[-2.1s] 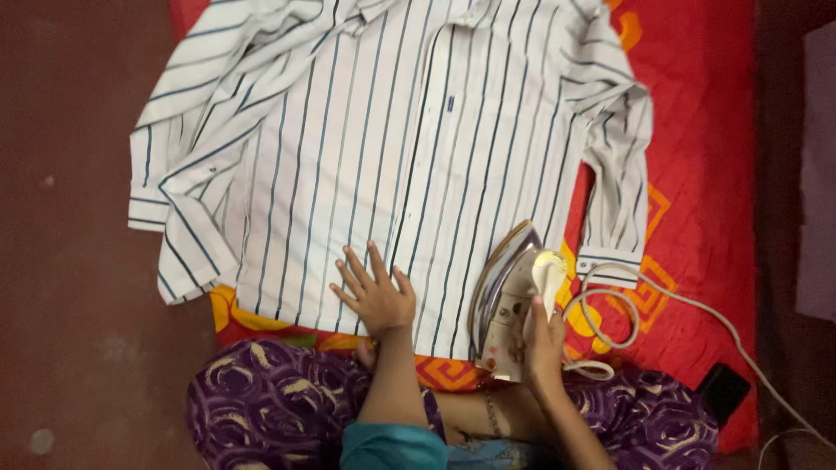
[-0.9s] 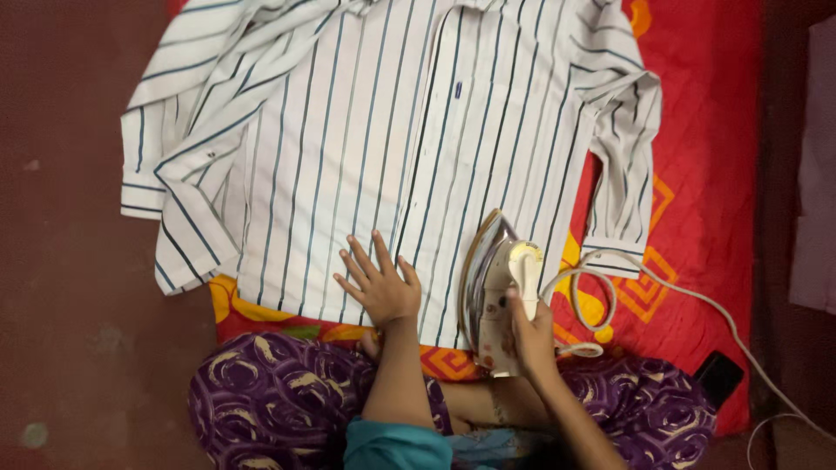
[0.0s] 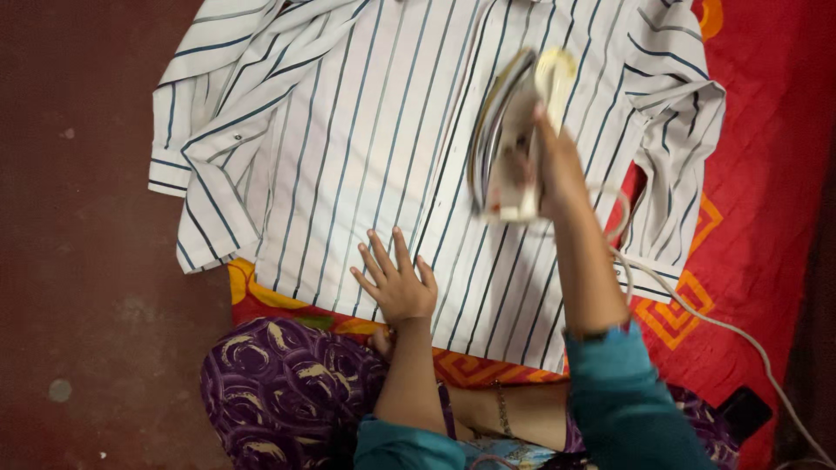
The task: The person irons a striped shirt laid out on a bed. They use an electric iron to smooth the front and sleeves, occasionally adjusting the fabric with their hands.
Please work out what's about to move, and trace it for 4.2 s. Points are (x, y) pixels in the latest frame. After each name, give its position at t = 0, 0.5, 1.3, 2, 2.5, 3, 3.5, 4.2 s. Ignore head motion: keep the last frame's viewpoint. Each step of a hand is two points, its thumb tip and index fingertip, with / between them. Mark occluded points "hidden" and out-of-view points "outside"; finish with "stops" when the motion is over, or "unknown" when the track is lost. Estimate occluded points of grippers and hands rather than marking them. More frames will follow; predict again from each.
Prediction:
cream and chrome electric iron: (520, 134) (508, 286) (582, 72) (557, 240) (627, 62) (563, 226) (551, 207) (599, 71)
right hand: (543, 108)/(527, 125) (527, 285)/(516, 288) (622, 15)/(600, 57) (580, 224)/(574, 244) outside/(657, 29) (588, 216)/(572, 228) (572, 197)/(567, 214) (632, 13)/(618, 50)

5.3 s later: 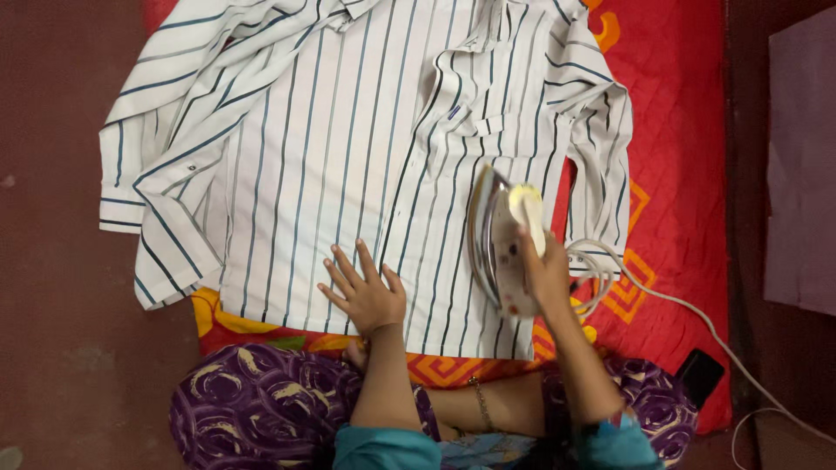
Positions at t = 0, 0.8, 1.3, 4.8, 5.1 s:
cream and chrome electric iron: (507, 243) (494, 221) (518, 213) (502, 210) (506, 215)
white striped shirt: (375, 159) (375, 159) (375, 159) (370, 132) (369, 135)
left hand: (383, 267)/(357, 240) (384, 268)/(358, 240) (383, 271)/(355, 243) (431, 78)/(443, 72) (398, 66)/(407, 63)
right hand: (525, 230)/(522, 249) (512, 209)/(507, 230) (541, 194)/(540, 195) (498, 220)/(497, 222) (504, 220)/(504, 218)

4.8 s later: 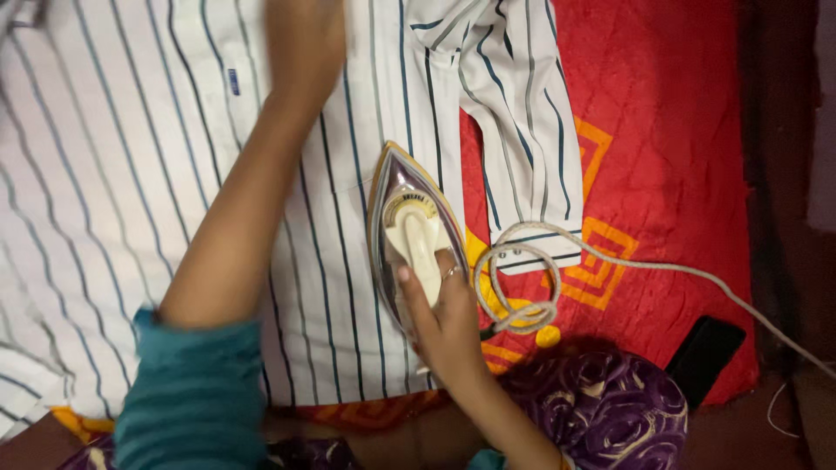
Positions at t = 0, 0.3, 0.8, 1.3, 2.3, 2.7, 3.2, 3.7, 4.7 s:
cream and chrome electric iron: (415, 248) (424, 251) (415, 241) (414, 238) (368, 75) (378, 278) (335, 86) (353, 171) outside
white striped shirt: (222, 150) (232, 149) (234, 141) (235, 133) (220, 143) stops
left hand: (302, 39)/(317, 24) (242, 33)/(255, 23) unknown
right hand: (405, 272)/(414, 261) (417, 265)/(425, 252) (411, 264)/(418, 248) (410, 257)/(417, 248) (376, 9)/(389, 41) (389, 264)/(402, 257) (333, 25)/(368, 48) (361, 143)/(391, 145) outside

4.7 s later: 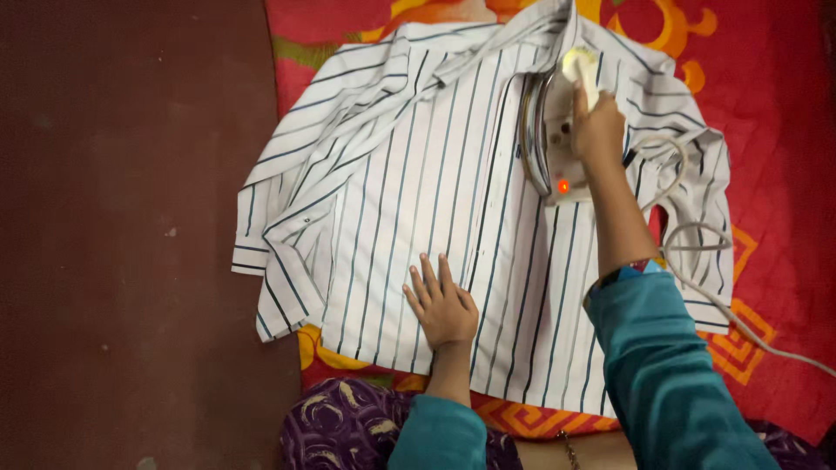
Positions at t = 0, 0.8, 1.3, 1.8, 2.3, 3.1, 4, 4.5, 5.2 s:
cream and chrome electric iron: (562, 131) (578, 214) (595, 108) (586, 276) (606, 191) (592, 306) (544, 160) (541, 289) (568, 165)
right hand: (576, 90)/(592, 109) (602, 183)/(612, 200) (619, 55)/(628, 82) (608, 255)/(626, 262) (633, 160)/(641, 177) (615, 296)/(623, 293) (560, 125)/(554, 140) (564, 277)/(556, 278) (591, 137)/(586, 150)

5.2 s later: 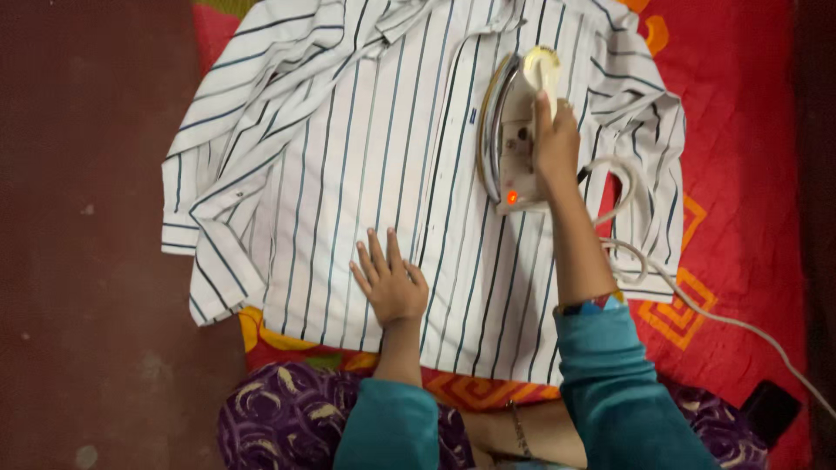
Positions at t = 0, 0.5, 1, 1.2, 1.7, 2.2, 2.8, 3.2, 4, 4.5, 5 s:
cream and chrome electric iron: (519, 132) (537, 242) (559, 196) (569, 154) (537, 293) (567, 214) (528, 308) (521, 317) (487, 205) (475, 310) (458, 242)
left hand: (406, 265)/(388, 231) (403, 266)/(386, 232) (401, 267)/(386, 232) (403, 267)/(387, 232) (401, 264)/(385, 230) (401, 266)/(385, 231) (395, 266)/(376, 235) (369, 291)/(345, 291) (289, 301)/(272, 303) (281, 312)/(263, 313) (369, 282)/(365, 278)
right hand: (542, 101)/(538, 114) (558, 233)/(550, 239) (586, 174)/(577, 184) (599, 127)/(585, 145) (566, 285)/(544, 296) (602, 190)/(577, 206) (545, 291)/(535, 314) (537, 291)/(532, 318) (507, 166)/(492, 199) (483, 285)/(482, 315) (470, 214)/(464, 238)

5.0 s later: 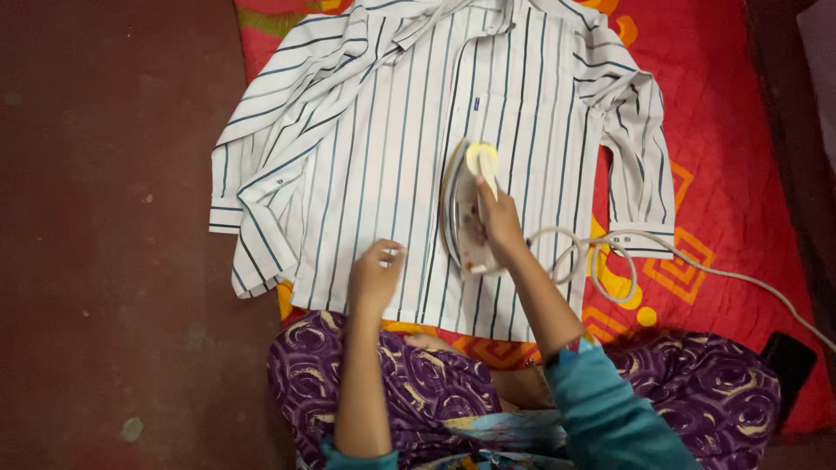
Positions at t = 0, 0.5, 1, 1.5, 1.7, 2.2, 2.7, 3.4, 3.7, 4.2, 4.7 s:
cream and chrome electric iron: (472, 208) (471, 273) (478, 253) (495, 281) (501, 247) (522, 270) (538, 241) (539, 263) (542, 282) (570, 172) (556, 272)
left hand: (393, 248)/(388, 248) (380, 227)/(373, 221) (391, 232)/(385, 224) (408, 251)/(427, 233) (423, 265)/(431, 229) (424, 285)/(432, 229) (420, 286)/(430, 227) (417, 287)/(426, 227) (419, 279)/(424, 228) (420, 284)/(427, 228) (419, 273)/(425, 226)
right hand: (481, 181)/(476, 205) (485, 254)/(476, 258) (495, 232)/(485, 245) (515, 264)/(510, 276) (522, 223)/(519, 231) (544, 250)/(537, 268) (560, 217)/(552, 242) (562, 241)/(554, 259) (569, 264)/(557, 276) (601, 132)/(585, 165) (594, 252)/(569, 262)

